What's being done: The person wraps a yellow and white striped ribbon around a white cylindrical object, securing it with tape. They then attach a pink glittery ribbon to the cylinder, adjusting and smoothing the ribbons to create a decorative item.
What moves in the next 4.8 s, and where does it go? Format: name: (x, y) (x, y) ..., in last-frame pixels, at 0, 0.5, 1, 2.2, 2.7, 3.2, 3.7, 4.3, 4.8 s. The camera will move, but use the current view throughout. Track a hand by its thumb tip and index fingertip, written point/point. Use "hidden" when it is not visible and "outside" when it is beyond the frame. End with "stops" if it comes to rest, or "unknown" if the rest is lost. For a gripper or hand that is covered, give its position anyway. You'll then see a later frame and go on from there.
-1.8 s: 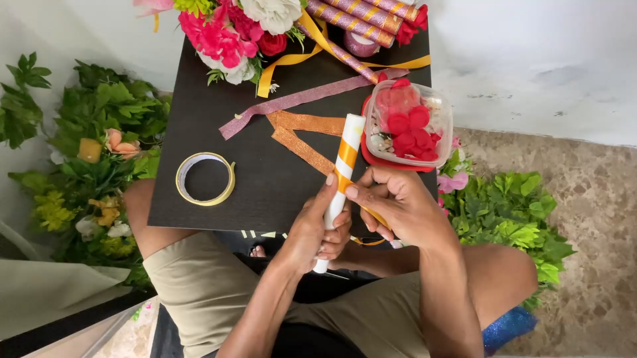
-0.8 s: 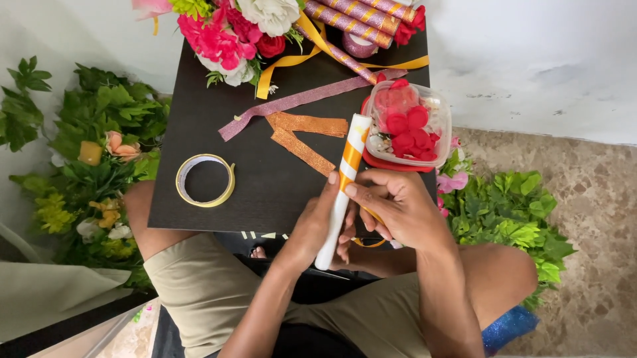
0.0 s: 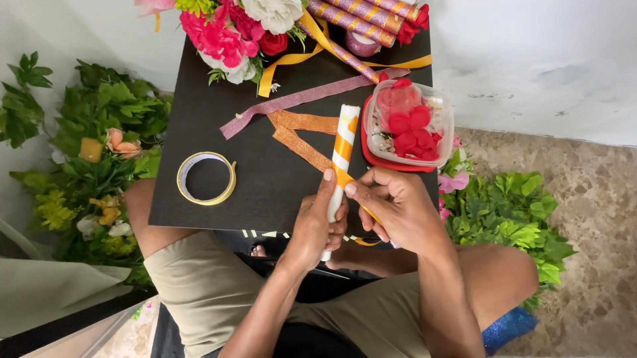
left hand: (329, 169)/(341, 218) (328, 169)/(339, 218) (328, 169)/(339, 219) (338, 169)/(357, 225) (339, 173)/(346, 223) (328, 166)/(337, 217) (328, 166)/(337, 218) (329, 171)/(333, 226) (341, 174)/(351, 225)
right hand: (350, 190)/(348, 200) (350, 189)/(351, 204) (352, 190)/(353, 205) (353, 190)/(345, 192) (351, 188)/(347, 187) (349, 190)/(348, 198) (351, 191)/(350, 201) (347, 195)/(340, 194) (352, 187)/(348, 189)

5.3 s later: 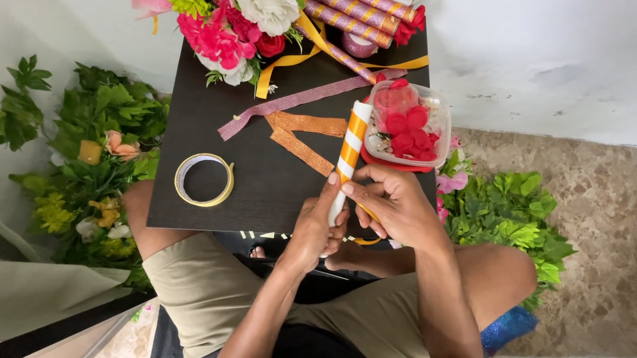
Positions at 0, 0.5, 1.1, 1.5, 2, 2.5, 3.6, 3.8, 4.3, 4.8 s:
white cylindrical tube: (343, 179) (335, 177) (338, 180) (340, 183) (346, 173) (344, 173) (336, 169) (340, 171) (342, 174) (349, 167)
left hand: (335, 173)/(341, 223) (322, 167)/(333, 219) (323, 171)/(331, 224) (323, 174)/(329, 229) (333, 173)/(352, 226) (334, 173)/(342, 223) (322, 168)/(331, 219) (323, 170)/(331, 223) (325, 172)/(330, 228) (336, 173)/(354, 226)
right hand: (348, 189)/(343, 189) (346, 193)/(345, 202) (348, 195)/(348, 206) (345, 199)/(336, 193) (350, 189)/(343, 188) (348, 190)/(342, 187) (348, 192)/(350, 207) (349, 194)/(351, 209) (348, 198)/(335, 192) (352, 190)/(341, 187)

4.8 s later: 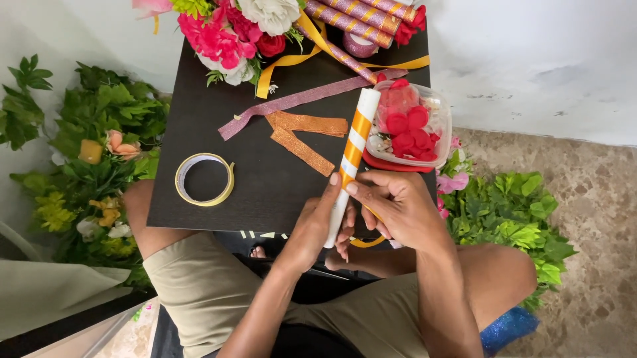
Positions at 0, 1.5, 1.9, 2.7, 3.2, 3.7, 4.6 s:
white cylindrical tube: (349, 167) (338, 163) (343, 167) (349, 161) (347, 160) (337, 157) (344, 162)
yellow satin ribbon: (347, 175) (336, 180) (339, 183) (347, 176) (345, 176) (335, 179) (344, 162)
left hand: (336, 173)/(355, 226) (317, 168)/(327, 222) (323, 171)/(328, 226) (333, 173)/(348, 223) (335, 173)/(342, 222) (318, 166)/(326, 218) (325, 171)/(327, 225)
right hand: (353, 190)/(342, 187) (345, 194)/(345, 206) (347, 198)/(344, 196) (349, 191)/(343, 188) (348, 192)/(341, 186) (346, 193)/(344, 204) (348, 199)/(337, 194)

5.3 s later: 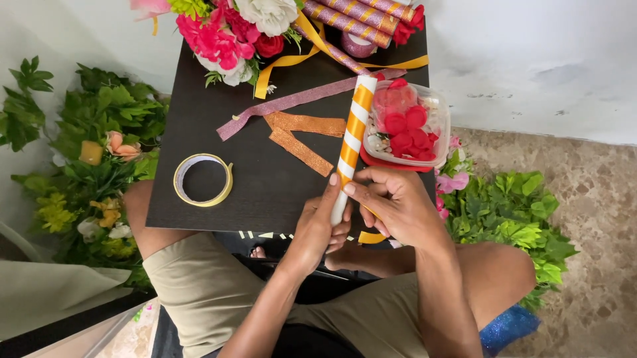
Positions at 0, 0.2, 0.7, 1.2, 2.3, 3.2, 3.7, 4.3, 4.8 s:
white cylindrical tube: (349, 154) (348, 155) (338, 151) (332, 151) (345, 155) (347, 152) (336, 146) stops
yellow satin ribbon: (349, 156) (347, 156) (338, 154) (332, 152) (344, 161) (346, 155) (336, 152) stops
left hand: (334, 173)/(348, 220) (333, 173)/(346, 220) (321, 169)/(336, 216) (314, 166)/(328, 212) (322, 172)/(331, 225) (330, 173)/(342, 219) (318, 164)/(327, 212) stops
right hand: (350, 191)/(344, 185) (349, 191)/(342, 188) (345, 192)/(337, 187) (341, 192)/(339, 204) (347, 198)/(337, 196) (344, 190)/(341, 190) (343, 193)/(341, 200) stops

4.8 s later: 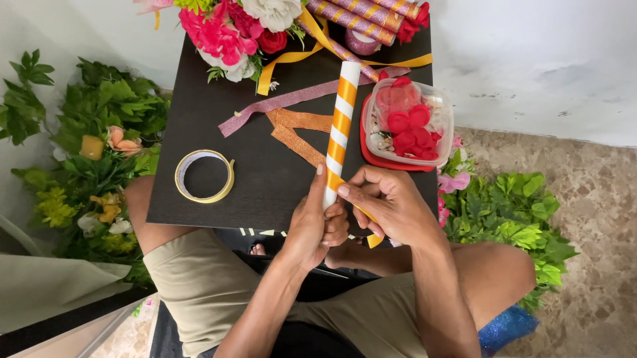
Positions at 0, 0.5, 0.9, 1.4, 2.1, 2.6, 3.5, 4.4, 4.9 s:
left hand: (318, 163)/(325, 212) (314, 168)/(327, 218) (319, 170)/(328, 223) (332, 170)/(355, 217) (319, 168)/(338, 215) (305, 165)/(327, 211) (312, 166)/(326, 217) (325, 167)/(345, 213) (315, 165)/(332, 211)
right hand: (343, 193)/(344, 203) (345, 196)/(345, 207) (345, 199)/(336, 191) (347, 191)/(341, 187) (341, 192)/(337, 189) (340, 194)/(340, 201) (342, 198)/(333, 190) (341, 188)/(337, 187) (340, 191)/(338, 195)

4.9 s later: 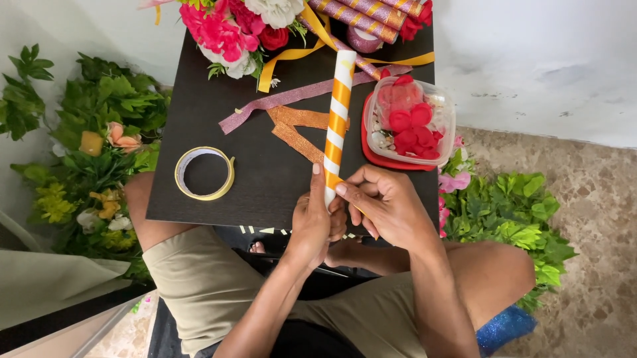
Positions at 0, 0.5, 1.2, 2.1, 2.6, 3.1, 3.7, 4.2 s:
white cylindrical tube: (335, 136) (331, 134) (341, 137) (334, 156) (285, 134) (263, 133) (275, 137) (270, 151)
yellow satin ribbon: (333, 153) (329, 151) (338, 159) (333, 149) (282, 126) (265, 133) (280, 141) (285, 154)
left hand: (316, 163)/(332, 210) (308, 162)/(326, 208) (312, 165)/(328, 214) (342, 204)/(343, 193) (307, 169)/(311, 171) (309, 170)/(307, 167) (320, 171)/(314, 167) (331, 171)/(331, 168)
right hand: (341, 190)/(339, 193) (339, 192)/(339, 198) (342, 197)/(331, 191) (348, 210)/(343, 216) (380, 163)/(374, 168) (317, 181)/(307, 205) (327, 169)/(325, 185) (334, 171)/(331, 164)

